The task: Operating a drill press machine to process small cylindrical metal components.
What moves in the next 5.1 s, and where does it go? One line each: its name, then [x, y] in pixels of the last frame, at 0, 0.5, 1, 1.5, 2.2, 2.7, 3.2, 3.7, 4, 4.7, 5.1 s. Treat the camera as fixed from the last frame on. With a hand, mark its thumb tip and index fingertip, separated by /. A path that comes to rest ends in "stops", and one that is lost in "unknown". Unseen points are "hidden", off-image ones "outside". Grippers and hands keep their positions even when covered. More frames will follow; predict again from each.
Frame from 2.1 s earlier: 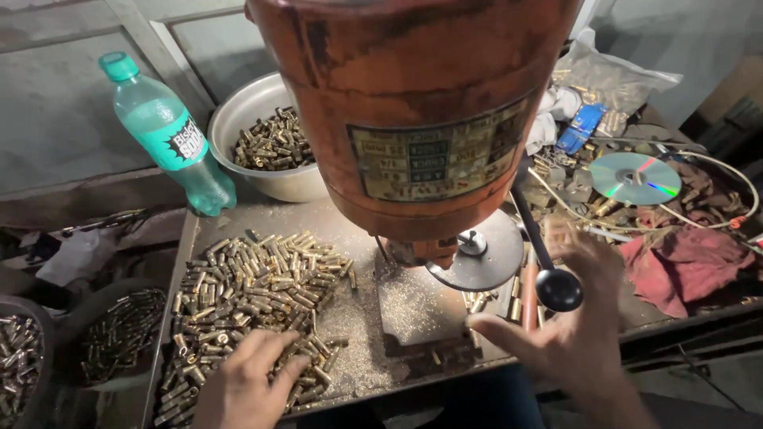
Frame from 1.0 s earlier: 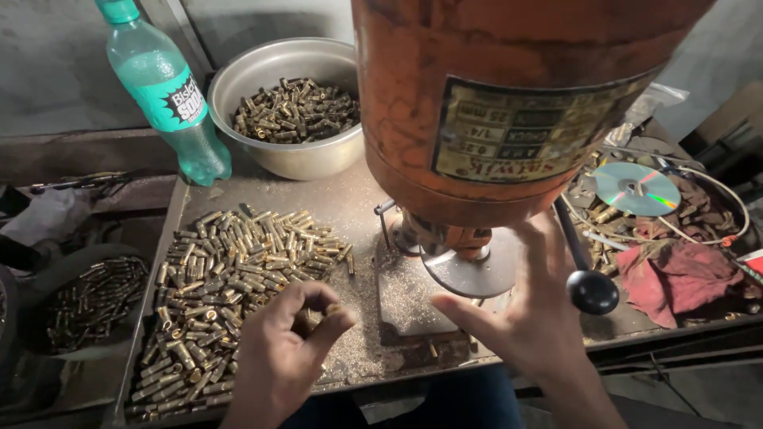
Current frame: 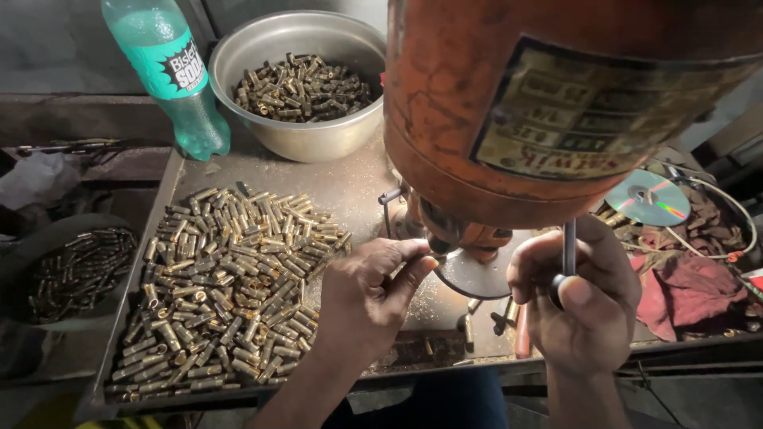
drill press feed lever with black ball knob: [569, 265] [606, 278] [600, 273] [604, 276] [602, 273] [599, 270] [566, 263] [601, 274] [603, 269] [606, 273] [599, 272]
small brass cylinder: [436, 257] [436, 255] [342, 239] hidden hidden hidden hidden hidden hidden hidden hidden
small brass cylinder: hidden hidden hidden hidden [418, 245] [431, 251] [436, 255] [435, 253] hidden hidden hidden
left hand: [432, 262]/[424, 246] [432, 262]/[425, 246] [333, 257]/[335, 259] [331, 324]/[317, 321] [400, 259]/[410, 242] [425, 261]/[422, 241] [430, 260]/[423, 242] [430, 262]/[423, 244] [349, 249]/[347, 254] [340, 247]/[353, 229] [420, 266]/[417, 243]
right hand: [586, 286]/[560, 222] [689, 349]/[560, 209] [687, 353]/[524, 238] [697, 356]/[527, 239] [705, 339]/[530, 238] [708, 334]/[546, 201] [575, 284]/[559, 199] [685, 325]/[551, 213] [696, 333]/[527, 216] [708, 350]/[526, 222] [706, 352]/[526, 227]

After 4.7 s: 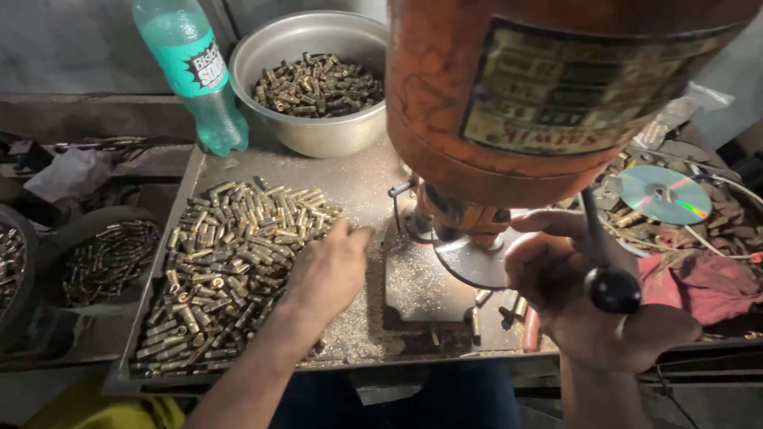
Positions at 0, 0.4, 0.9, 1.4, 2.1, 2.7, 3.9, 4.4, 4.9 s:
drill press feed lever with black ball knob: [603, 262] [596, 262] [574, 261] [559, 246] [603, 259] [598, 265] [577, 264] [602, 258] [598, 266]
small brass cylinder: hidden hidden hidden hidden hidden hidden [434, 250] [327, 232] hidden
left hand: [349, 243]/[362, 226] [424, 257]/[421, 235] [430, 255]/[422, 239] [433, 256]/[424, 241] [361, 233]/[363, 230] [355, 222]/[357, 222] [429, 257]/[423, 243] [352, 220]/[354, 221] [335, 234]/[335, 235]
right hand: [698, 332]/[528, 216] [696, 335]/[529, 221] [603, 291]/[553, 210] [561, 271]/[558, 197] [682, 319]/[558, 197] [691, 335]/[548, 209] [581, 285]/[554, 205] [684, 314]/[545, 205] [674, 316]/[548, 202]

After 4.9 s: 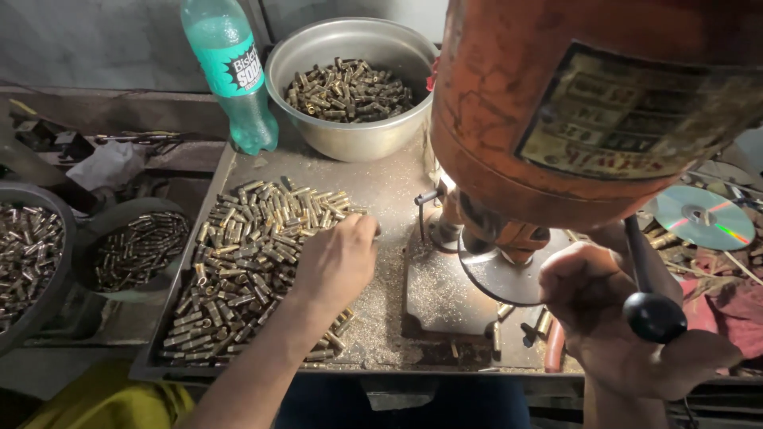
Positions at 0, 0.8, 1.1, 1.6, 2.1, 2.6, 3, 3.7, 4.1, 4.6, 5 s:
drill press feed lever with black ball knob: [644, 288] [630, 281] [608, 274] [642, 284] [651, 278] [647, 284] [641, 284] [603, 270] [643, 286] [641, 276] [643, 286]
left hand: [362, 234]/[362, 235] [462, 262]/[455, 245] [463, 260]/[455, 243] [463, 263]/[455, 245] [399, 217]/[397, 209] [397, 225]/[402, 208] [456, 261]/[454, 241] [464, 265]/[458, 244] [464, 263]/[462, 243] [375, 243]/[374, 236] [394, 250]/[400, 232]
right hand: [736, 348]/[588, 218] [695, 321]/[591, 212] [629, 305]/[587, 229] [666, 318]/[595, 205] [757, 354]/[585, 208] outside/[600, 207] [746, 367]/[601, 209] [615, 296]/[593, 224] [729, 347]/[585, 226] [730, 343]/[602, 252] [735, 346]/[588, 211]

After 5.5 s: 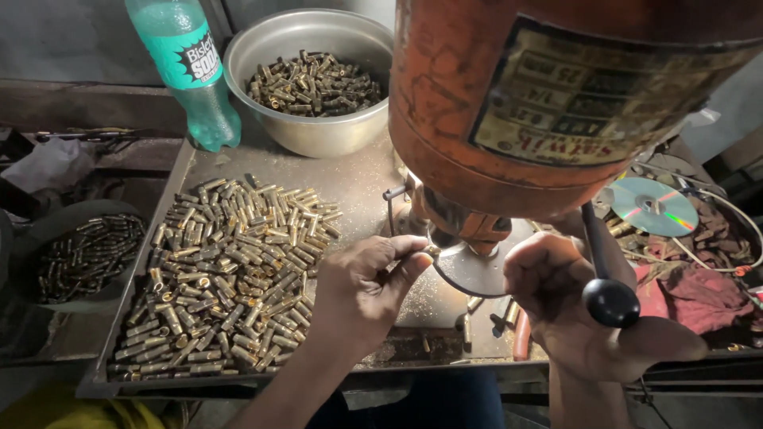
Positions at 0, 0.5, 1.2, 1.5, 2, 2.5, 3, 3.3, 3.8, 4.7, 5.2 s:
drill press feed lever with black ball knob: [601, 274] [567, 264] [608, 274] [603, 271] [602, 279] [604, 282] [573, 276] [559, 261] [600, 285] [598, 278] [610, 286]
small brass cylinder: [432, 250] [438, 254] [324, 238] hidden hidden hidden hidden hidden hidden hidden hidden
small brass cylinder: hidden hidden hidden hidden hidden [427, 250] [438, 258] [439, 260] hidden hidden hidden
left hand: [428, 261]/[423, 244] [434, 262]/[428, 241] [335, 202]/[341, 205] [332, 213]/[341, 214] [346, 234]/[347, 234] [423, 261]/[421, 242] [432, 264]/[426, 247] [433, 266]/[427, 249] [393, 239]/[392, 227] [319, 225]/[326, 228] [413, 257]/[419, 248]
right hand: [695, 351]/[555, 201] [577, 289]/[557, 217] [693, 338]/[566, 229] [696, 330]/[570, 238] [690, 337]/[566, 210] [707, 359]/[553, 208] [595, 306]/[567, 211] [564, 286]/[560, 212] [695, 334]/[576, 205] [669, 315]/[567, 214] [698, 312]/[550, 212]

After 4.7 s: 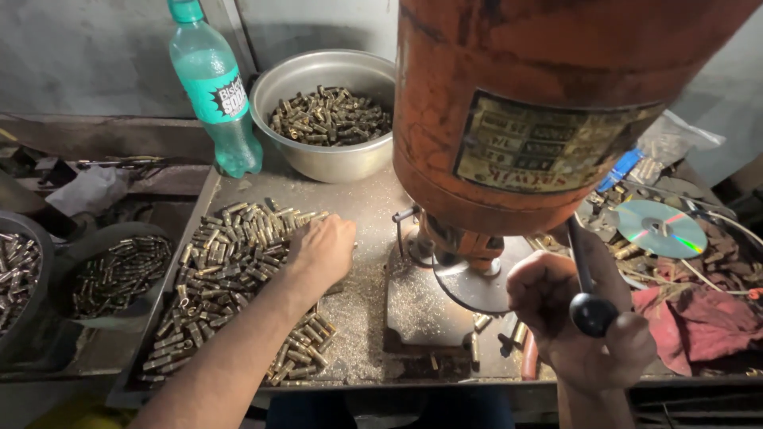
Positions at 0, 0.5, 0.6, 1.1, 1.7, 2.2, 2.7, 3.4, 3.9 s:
drill press feed lever with black ball knob: [587, 288] [594, 294] [587, 294] [563, 284] [581, 292] [592, 295] [588, 295] [584, 290] [551, 271]
left hand: [331, 244]/[336, 247] [416, 271]/[421, 263] [426, 276]/[427, 262] [434, 276]/[426, 261] [428, 273]/[425, 258] [351, 209]/[350, 213] [349, 221]/[348, 223] [433, 271]/[427, 259] [435, 274]/[427, 265]
right hand: [648, 319]/[559, 230] [665, 313]/[541, 228] [668, 308]/[537, 226] [580, 306]/[559, 232] [665, 316]/[538, 236] [672, 266]/[565, 249] [681, 280]/[542, 259] [691, 326]/[565, 216] [551, 297]/[526, 234]

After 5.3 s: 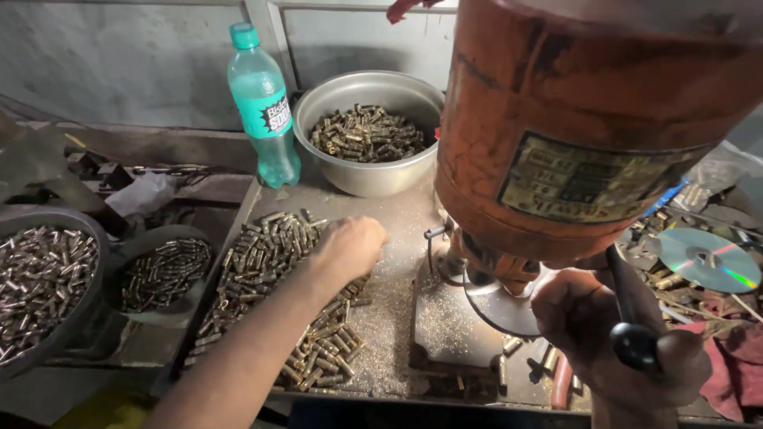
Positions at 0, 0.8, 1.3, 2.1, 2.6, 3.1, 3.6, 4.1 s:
drill press feed lever with black ball knob: [627, 319] [630, 320] [623, 316] [583, 286] [627, 316] [625, 315] [635, 320] [603, 305]
small brass cylinder: hidden [435, 281] [463, 280] [469, 281] hidden hidden hidden hidden
small brass cylinder: hidden hidden hidden hidden hidden hidden [435, 273] [465, 279]
left hand: [369, 242]/[371, 253] [426, 298]/[444, 270] [464, 290]/[461, 270] [464, 291]/[461, 273] [419, 260]/[419, 251] [366, 250]/[356, 252] [433, 278]/[427, 272] [461, 282]/[456, 267]
right hand: [702, 334]/[564, 247] [725, 346]/[572, 245] [736, 356]/[574, 237] [583, 318]/[575, 245] [711, 346]/[608, 240] [681, 339]/[579, 234] [732, 369]/[586, 238] [631, 327]/[577, 229]

